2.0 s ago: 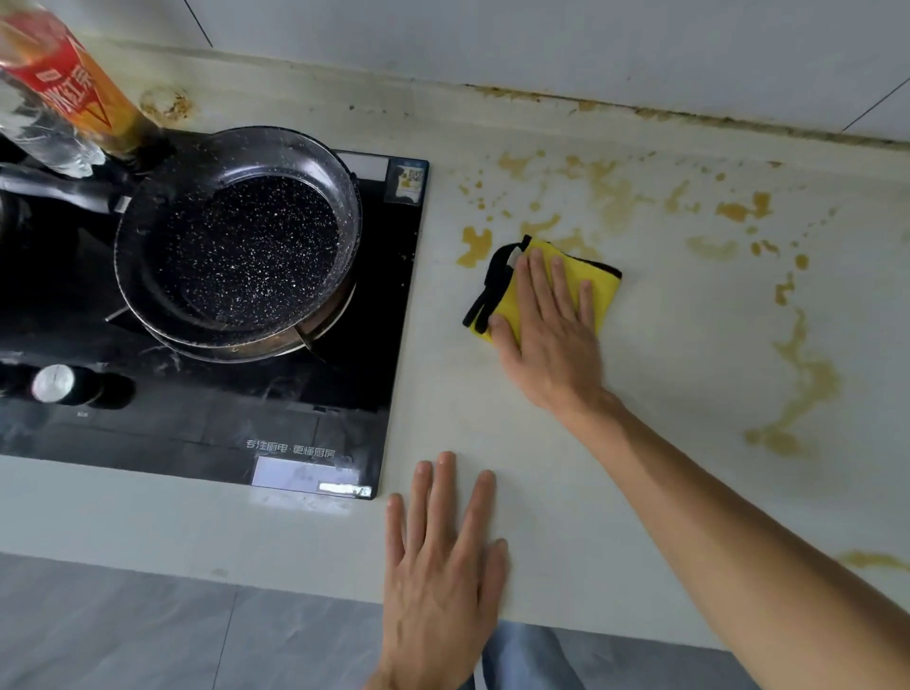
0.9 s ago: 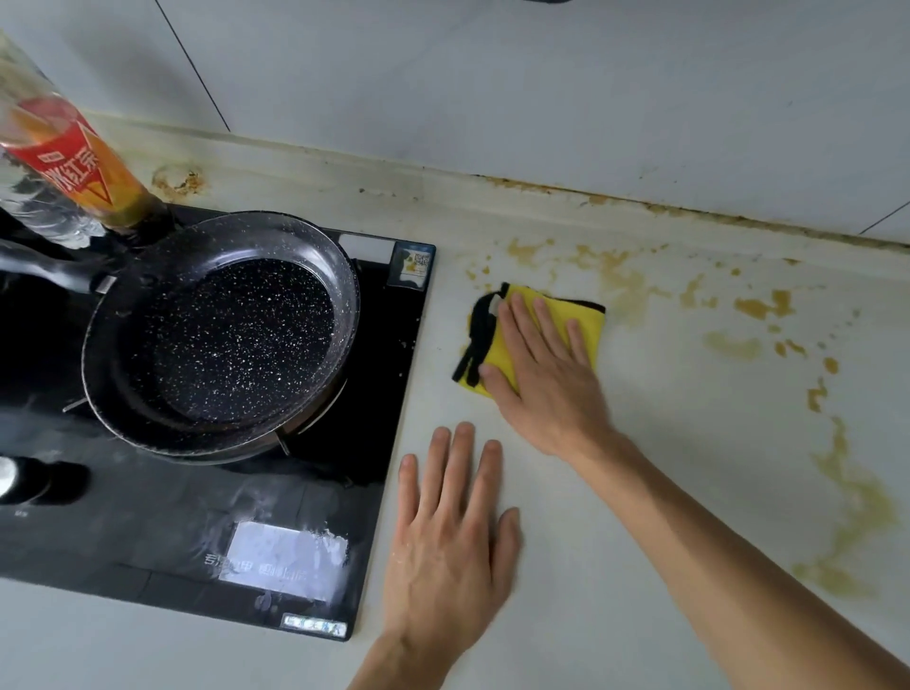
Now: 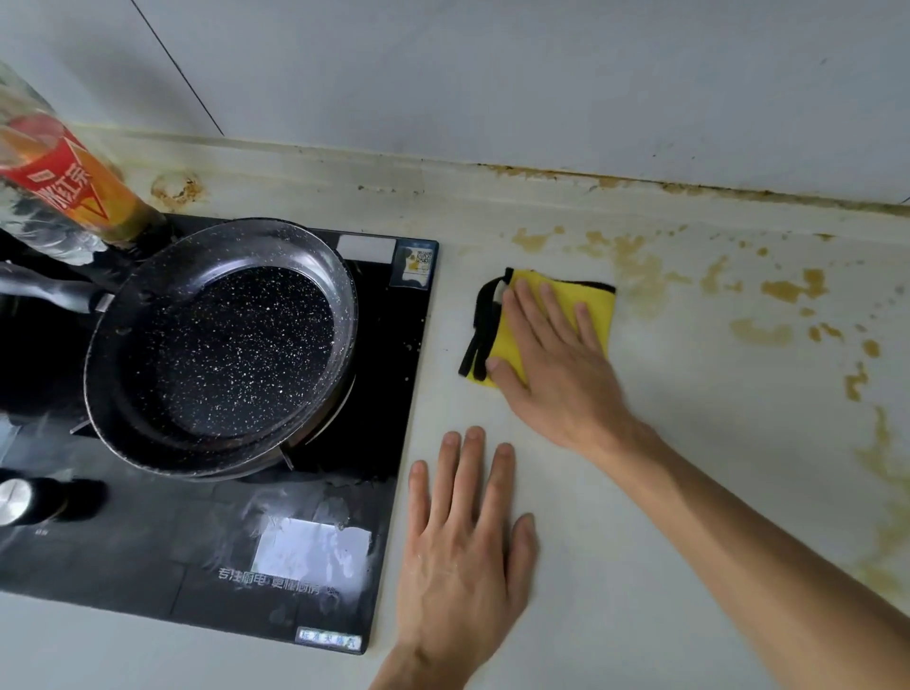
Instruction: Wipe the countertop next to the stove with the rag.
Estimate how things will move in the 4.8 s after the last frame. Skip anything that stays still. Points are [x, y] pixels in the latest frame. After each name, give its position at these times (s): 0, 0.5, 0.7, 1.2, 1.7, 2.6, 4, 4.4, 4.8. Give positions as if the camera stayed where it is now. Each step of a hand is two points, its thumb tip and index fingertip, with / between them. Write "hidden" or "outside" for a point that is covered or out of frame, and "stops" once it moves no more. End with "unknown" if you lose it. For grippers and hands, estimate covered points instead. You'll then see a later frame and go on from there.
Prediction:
yellow rag with black trim: [539, 330] [555, 272] [573, 309] [627, 268] [671, 266] [741, 274] [726, 278] [727, 262] [785, 347]
left hand: [519, 516]/[496, 450] [516, 520]/[498, 452] [516, 518]/[498, 449] [518, 513]/[497, 446] [516, 518]/[499, 448] [513, 519]/[495, 447] [664, 446]/[648, 384] [661, 448]/[650, 384] [671, 445]/[650, 384]
right hand: [498, 357]/[515, 293] [513, 291]/[540, 234] [531, 333]/[556, 271] [577, 283]/[618, 234] [622, 278]/[662, 232] [689, 277]/[732, 235] [684, 288]/[711, 236] [672, 270]/[710, 231] [732, 362]/[764, 303]

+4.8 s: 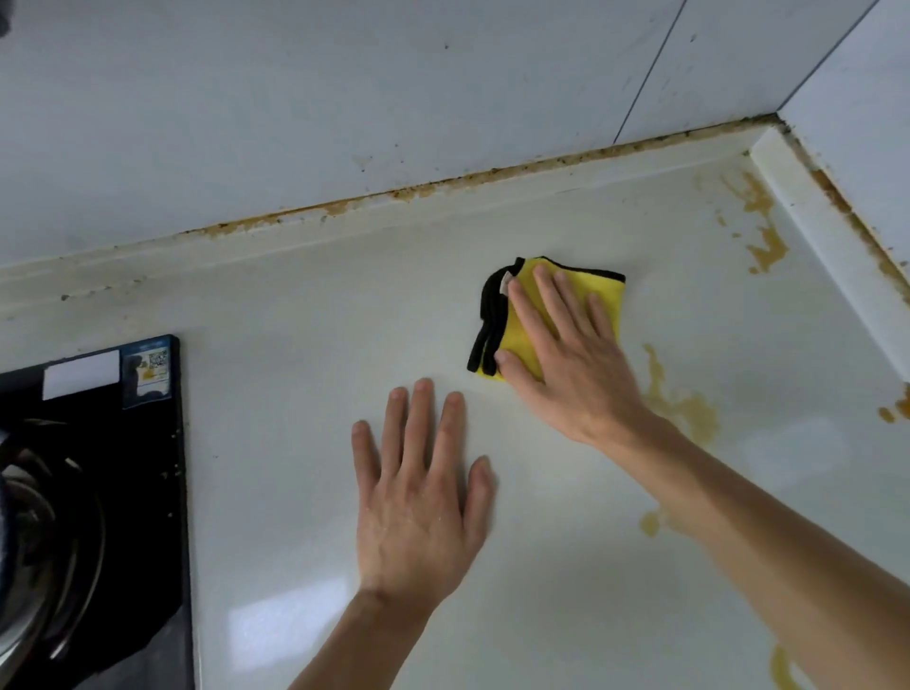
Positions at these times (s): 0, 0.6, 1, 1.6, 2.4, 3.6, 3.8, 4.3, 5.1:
yellow rag with black trim: [547, 320] [551, 339] [566, 283] [558, 398] [624, 369] [695, 619] [805, 658] [822, 647] [856, 472]
left hand: [474, 460]/[444, 402] [472, 459]/[441, 401] [472, 459]/[441, 401] [472, 459]/[443, 401] [470, 461]/[441, 404] [477, 464]/[456, 409] [478, 467]/[455, 410] [486, 467]/[464, 413] [658, 465]/[635, 401]
right hand: [507, 352]/[521, 282] [526, 286]/[548, 272] [568, 313]/[579, 294] [525, 406]/[525, 347] [580, 366]/[613, 314] [649, 609]/[686, 537] [751, 641]/[782, 567] [770, 642]/[793, 564] [817, 470]/[823, 404]

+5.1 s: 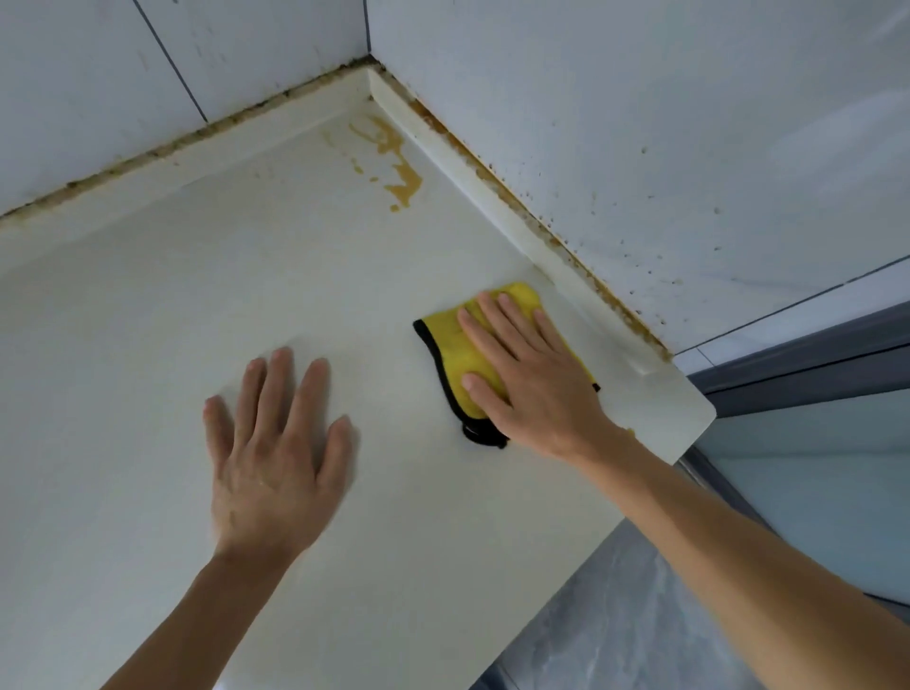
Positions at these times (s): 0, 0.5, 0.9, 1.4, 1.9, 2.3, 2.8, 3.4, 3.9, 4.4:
yellow rag with black trim: [502, 360] [448, 306] [461, 261] [415, 222] [347, 182] [342, 163] [290, 204] [440, 368] [546, 404] [589, 409]
left hand: [334, 425]/[309, 373] [338, 427]/[311, 374] [337, 429]/[309, 370] [337, 424]/[309, 371] [341, 431]/[315, 374] [345, 432]/[315, 374] [339, 429]/[312, 375] [338, 423]/[312, 375] [339, 428]/[317, 376] [449, 491]/[427, 425]
right hand: [470, 371]/[468, 312] [420, 320]/[421, 263] [430, 266]/[434, 214] [381, 232]/[381, 183] [307, 198]/[313, 143] [281, 171]/[321, 121] [240, 226]/[243, 170] [396, 396]/[406, 330] [492, 418]/[520, 355] [553, 429]/[568, 361]

